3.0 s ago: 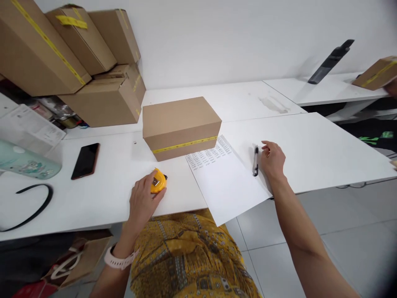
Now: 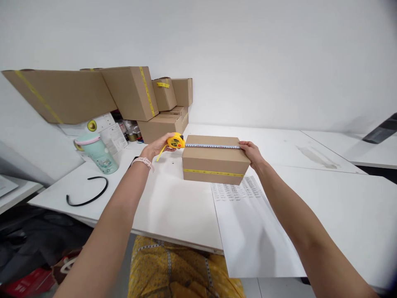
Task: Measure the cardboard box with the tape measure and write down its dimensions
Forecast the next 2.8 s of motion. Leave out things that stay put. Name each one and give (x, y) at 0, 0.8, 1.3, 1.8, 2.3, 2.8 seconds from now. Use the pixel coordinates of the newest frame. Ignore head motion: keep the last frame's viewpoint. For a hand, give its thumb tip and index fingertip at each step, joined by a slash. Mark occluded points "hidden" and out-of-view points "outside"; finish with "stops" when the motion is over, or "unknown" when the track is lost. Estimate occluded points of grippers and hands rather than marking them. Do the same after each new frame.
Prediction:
yellow tape measure: (176, 142) (180, 136) (226, 186) (227, 185) (214, 187) (178, 167)
left hand: (177, 134)/(181, 137) (181, 135)/(185, 134) (235, 181)/(233, 183) (234, 173)/(234, 178) (221, 186)/(219, 179) (182, 165)/(181, 160)
right hand: (238, 146)/(240, 144) (246, 138)/(250, 143) (220, 134)/(223, 138) (221, 136)/(221, 138) (240, 120)/(235, 126) (242, 151)/(242, 147)

